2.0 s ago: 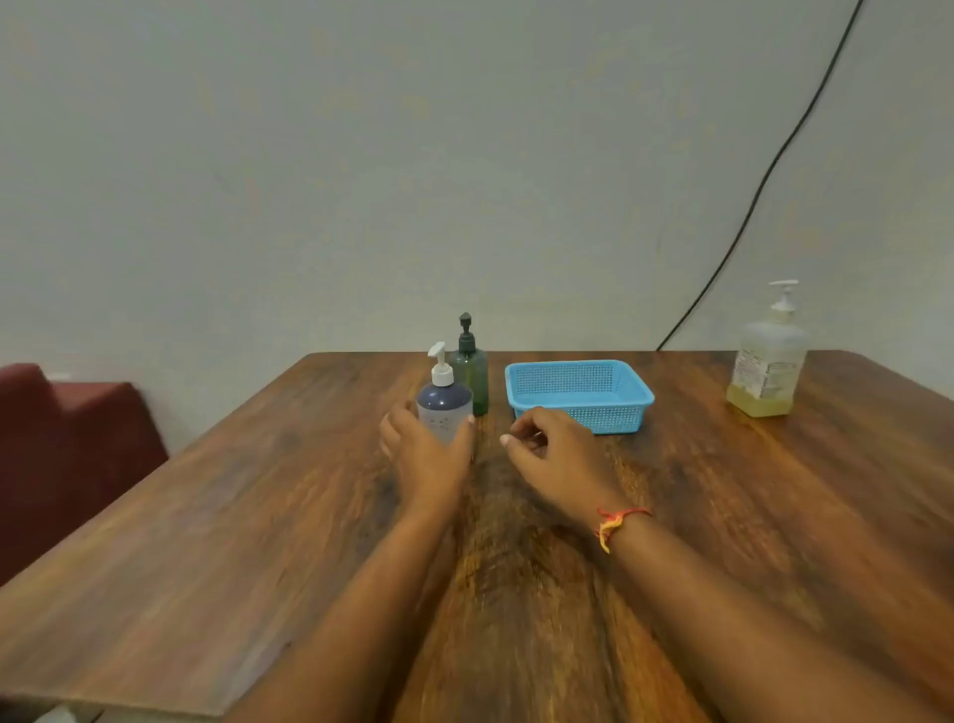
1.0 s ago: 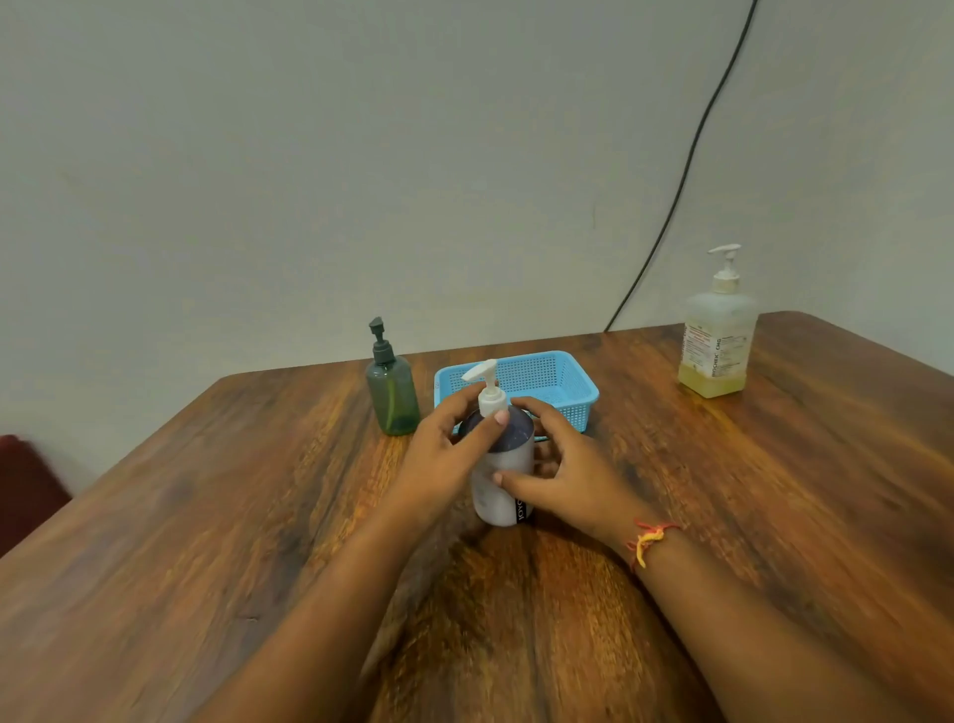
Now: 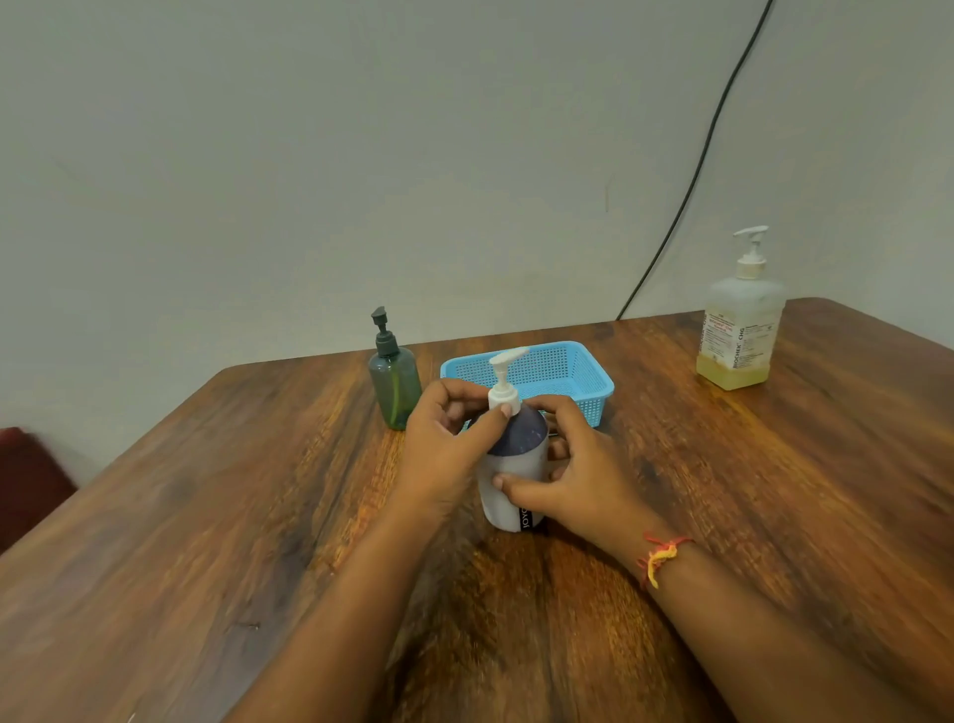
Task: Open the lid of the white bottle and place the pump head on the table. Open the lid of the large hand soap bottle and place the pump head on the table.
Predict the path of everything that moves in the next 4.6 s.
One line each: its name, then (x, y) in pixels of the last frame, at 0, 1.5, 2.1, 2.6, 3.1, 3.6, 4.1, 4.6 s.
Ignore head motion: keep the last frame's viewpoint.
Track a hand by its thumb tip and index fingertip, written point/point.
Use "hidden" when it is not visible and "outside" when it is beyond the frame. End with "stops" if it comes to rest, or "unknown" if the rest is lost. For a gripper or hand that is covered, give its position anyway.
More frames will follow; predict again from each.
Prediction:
white bottle with purple top: (514, 470) (501, 468) (511, 468) (532, 457) stops
small white pump head with straight tube: (504, 394) (383, 410) (414, 461) stops
large translucent hand soap bottle: (739, 331) (739, 331) (739, 331) (739, 331) (746, 326) (732, 346) (652, 434) (653, 471)
large cream-collared pump head with curved tube: (751, 267) (751, 267) (751, 267) (751, 267) (759, 265) (743, 278) (658, 353) (645, 382)
left hand: (508, 408)/(489, 392) (396, 416)/(390, 421) (416, 459)/(387, 438) (613, 473)/(620, 501) (677, 506)/(664, 487) (673, 501)/(655, 485) (650, 453)/(602, 418) (644, 393)/(624, 356)
right hand: (493, 481)/(522, 404) (498, 480)/(521, 403) (508, 458)/(540, 385) (676, 380)/(713, 374) (701, 369)/(774, 360) (702, 377)/(758, 351) (646, 488)/(637, 403) (624, 492)/(612, 406)

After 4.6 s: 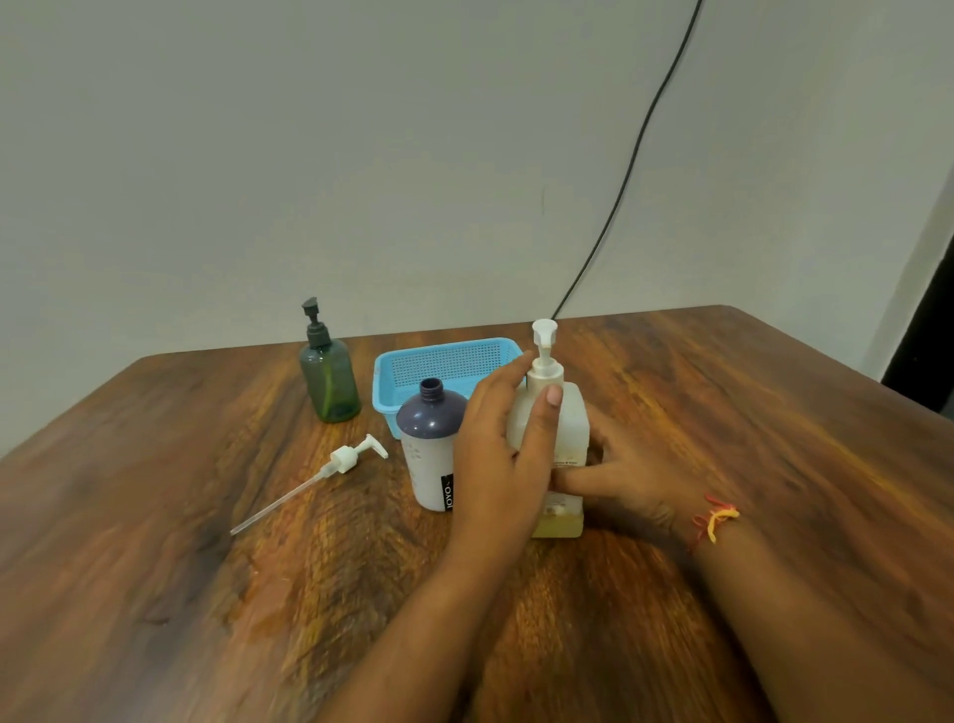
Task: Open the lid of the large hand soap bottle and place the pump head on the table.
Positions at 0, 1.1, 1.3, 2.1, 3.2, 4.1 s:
large translucent hand soap bottle: (556, 456) (558, 462) (557, 459) (556, 459) (541, 459) (530, 454)
large cream-collared pump head with curved tube: (546, 374) (554, 374) (555, 372) (552, 360) (353, 267) (352, 464)
left hand: (549, 384)/(535, 351) (572, 374)/(539, 362) (557, 376)/(526, 360) (561, 366)/(527, 345) (354, 252)/(363, 269) (373, 479)/(350, 466)
right hand: (535, 477)/(528, 398) (531, 488)/(529, 405) (531, 486)/(530, 405) (522, 480)/(530, 403) stops

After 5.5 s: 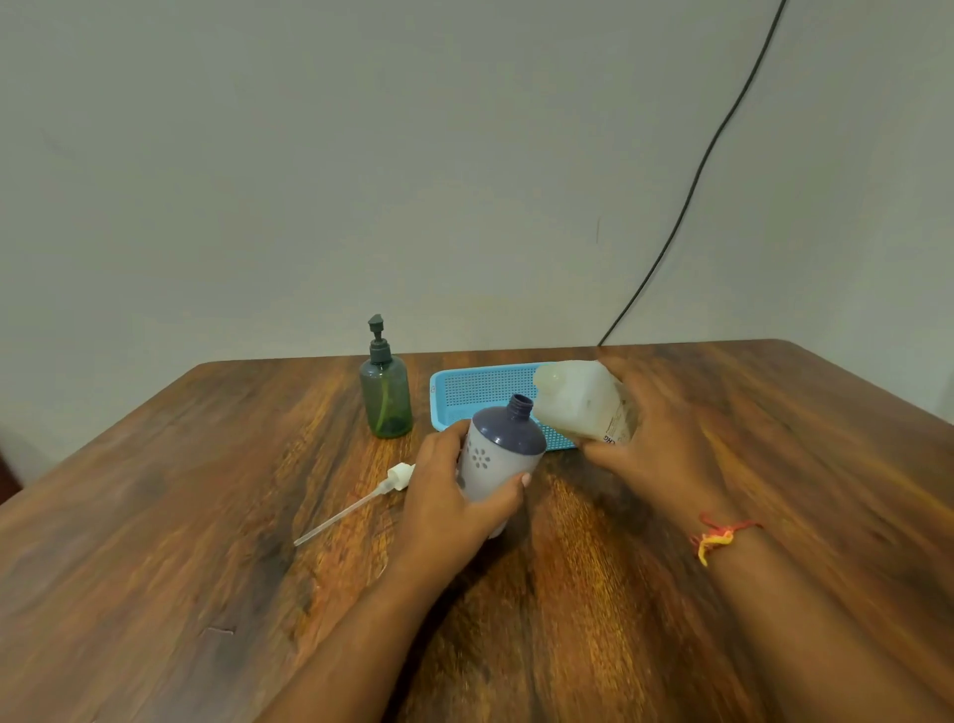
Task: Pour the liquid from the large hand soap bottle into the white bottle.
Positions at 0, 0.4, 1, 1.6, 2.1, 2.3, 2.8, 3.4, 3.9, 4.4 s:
white bottle with purple top: (498, 459) (507, 461) (512, 467) stops
large translucent hand soap bottle: (584, 402) (589, 403) (601, 396) (610, 391) stops
left hand: (525, 479)/(481, 419) (526, 480)/(488, 420) (525, 486)/(486, 421) (527, 487)/(490, 423) (526, 484)/(493, 423) (526, 485)/(494, 425) stops
right hand: (578, 443)/(596, 363) (593, 448)/(601, 360) (606, 429)/(602, 355) (613, 423)/(601, 350) (618, 422)/(599, 347) (619, 421)/(600, 346) (619, 419)/(598, 346) (621, 420)/(597, 346) (620, 418)/(596, 344) (627, 416)/(595, 343)

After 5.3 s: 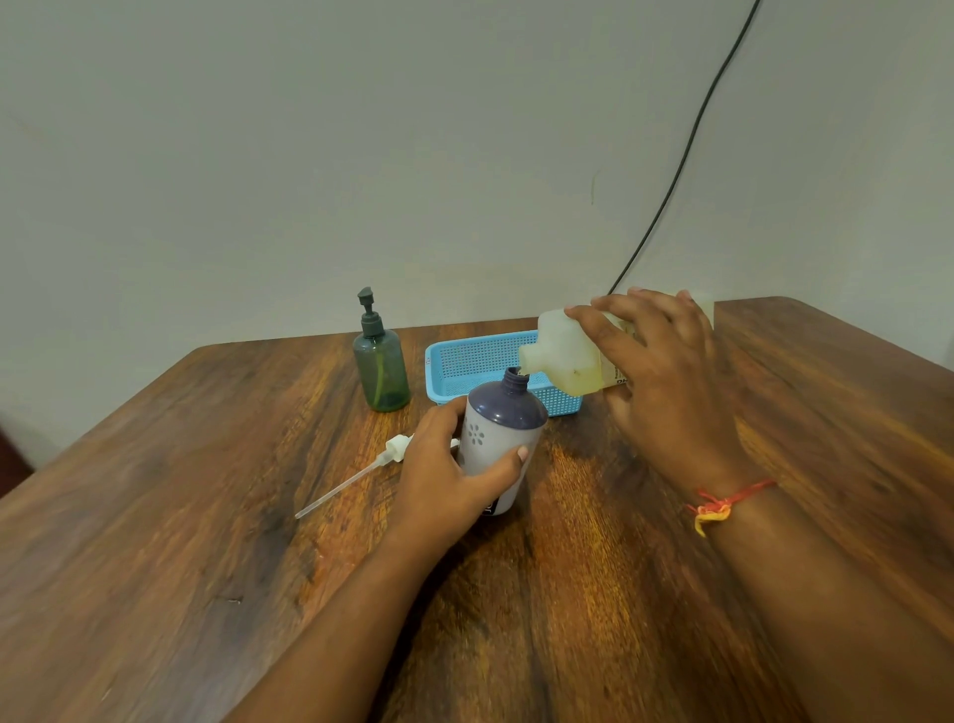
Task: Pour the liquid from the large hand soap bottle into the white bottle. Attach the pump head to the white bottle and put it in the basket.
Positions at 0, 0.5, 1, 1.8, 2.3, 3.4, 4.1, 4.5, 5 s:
large translucent hand soap bottle: (607, 347) (606, 347) (608, 345) (608, 343) (609, 343) (606, 344) (600, 398) (598, 403) (602, 395)
left hand: (521, 448)/(488, 396) (520, 452)/(489, 398) (521, 451)/(490, 398) (522, 450)/(489, 399) (523, 451)/(492, 400) (523, 450)/(492, 400) (519, 451)/(490, 405) (524, 455)/(486, 408) (429, 387)/(431, 391)
right hand: (621, 373)/(583, 303) (621, 371)/(584, 303) (621, 371)/(583, 303) (621, 368)/(583, 301) (618, 369)/(583, 302) (618, 376)/(582, 303) (580, 407)/(630, 348) (579, 413)/(624, 345) (569, 371)/(611, 328)

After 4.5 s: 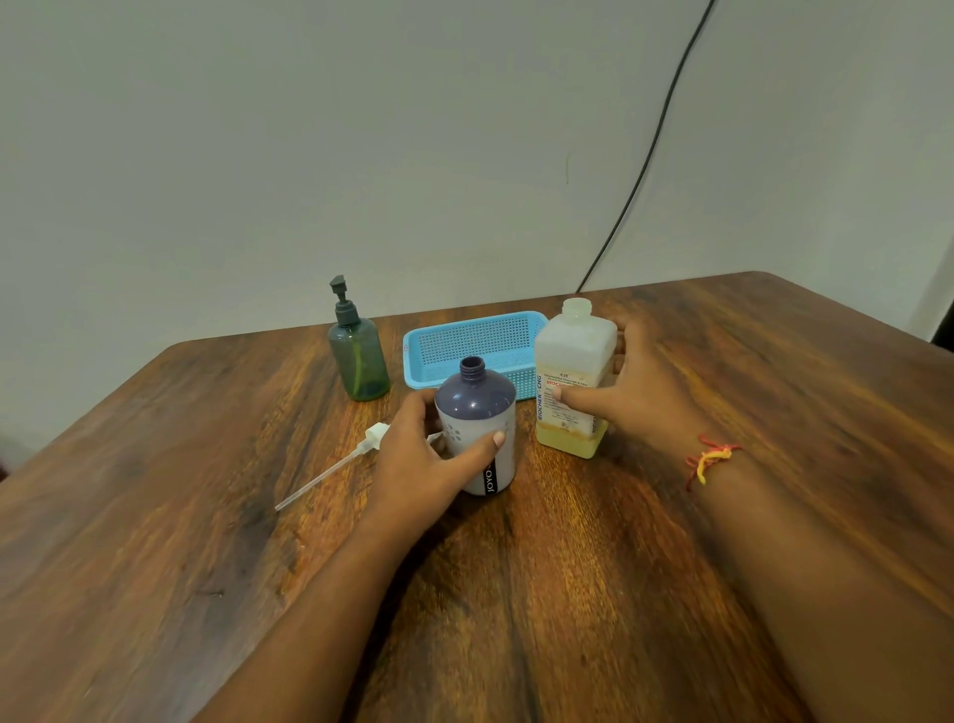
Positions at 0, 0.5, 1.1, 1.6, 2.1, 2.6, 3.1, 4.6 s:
small white pump head with straight tube: (376, 437) (376, 437) (376, 437) (378, 434) (345, 359) (335, 243) (467, 327) (469, 363)
left hand: (500, 436)/(462, 392) (402, 373)/(406, 376) (363, 409)/(367, 409) (387, 419)/(381, 413) (352, 368)/(343, 349) (351, 249)/(353, 249) (473, 342)/(475, 323) (469, 372)/(469, 343)
right hand: (554, 392)/(597, 323) (539, 350)/(580, 306) (461, 435)/(489, 361) (459, 440)/(487, 368) stops

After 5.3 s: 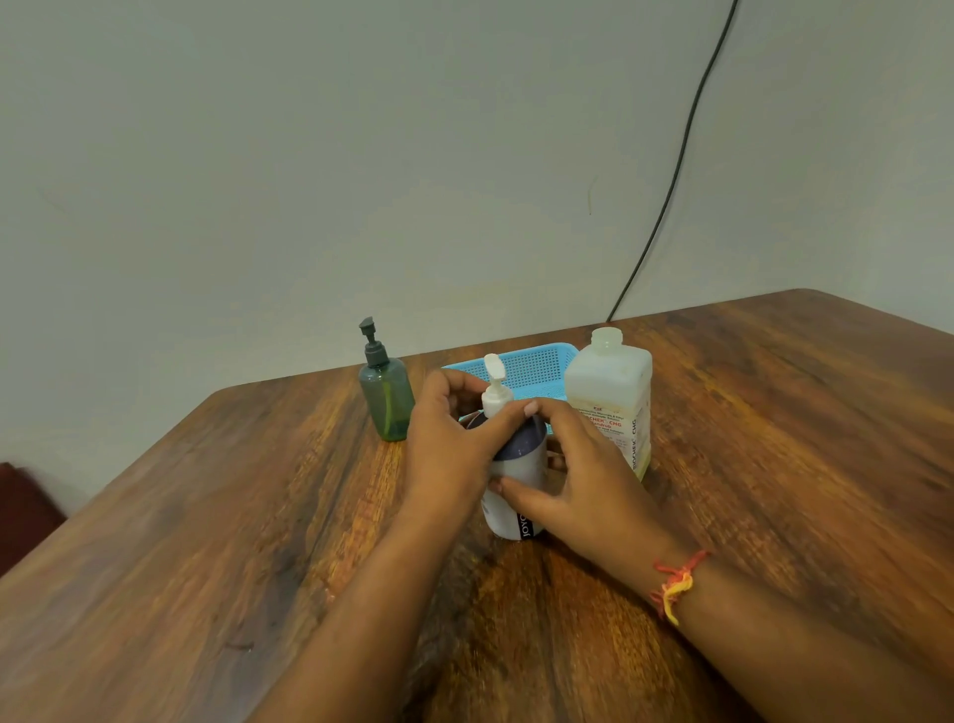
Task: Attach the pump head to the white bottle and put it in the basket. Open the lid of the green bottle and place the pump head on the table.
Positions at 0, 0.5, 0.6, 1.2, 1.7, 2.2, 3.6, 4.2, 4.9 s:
white bottle with purple top: (513, 474) (512, 476) (511, 478) (512, 476) (513, 475) (486, 426) (484, 380) stops
small white pump head with straight tube: (496, 398) (497, 402) (496, 401) (497, 401) (502, 403) (463, 352) (475, 335) stops
green pump bottle: (388, 397) (388, 397) (388, 397) (388, 397) (388, 397) (388, 397) (390, 395) (375, 370) (506, 494)
left hand: (527, 404)/(487, 388) (520, 413)/(509, 372) (526, 409)/(485, 362) (507, 407)/(503, 402) (508, 420)/(514, 394) (498, 415)/(470, 369) (408, 390)/(346, 392) (395, 361)/(357, 346) (484, 425)/(500, 402)
right hand: (492, 475)/(515, 401) (496, 478)/(515, 405) (494, 477)/(514, 405) (490, 482)/(515, 405) (496, 478)/(521, 399) (500, 476)/(532, 394) (488, 506)/(496, 436) (489, 492)/(502, 418) (485, 514)/(499, 414)

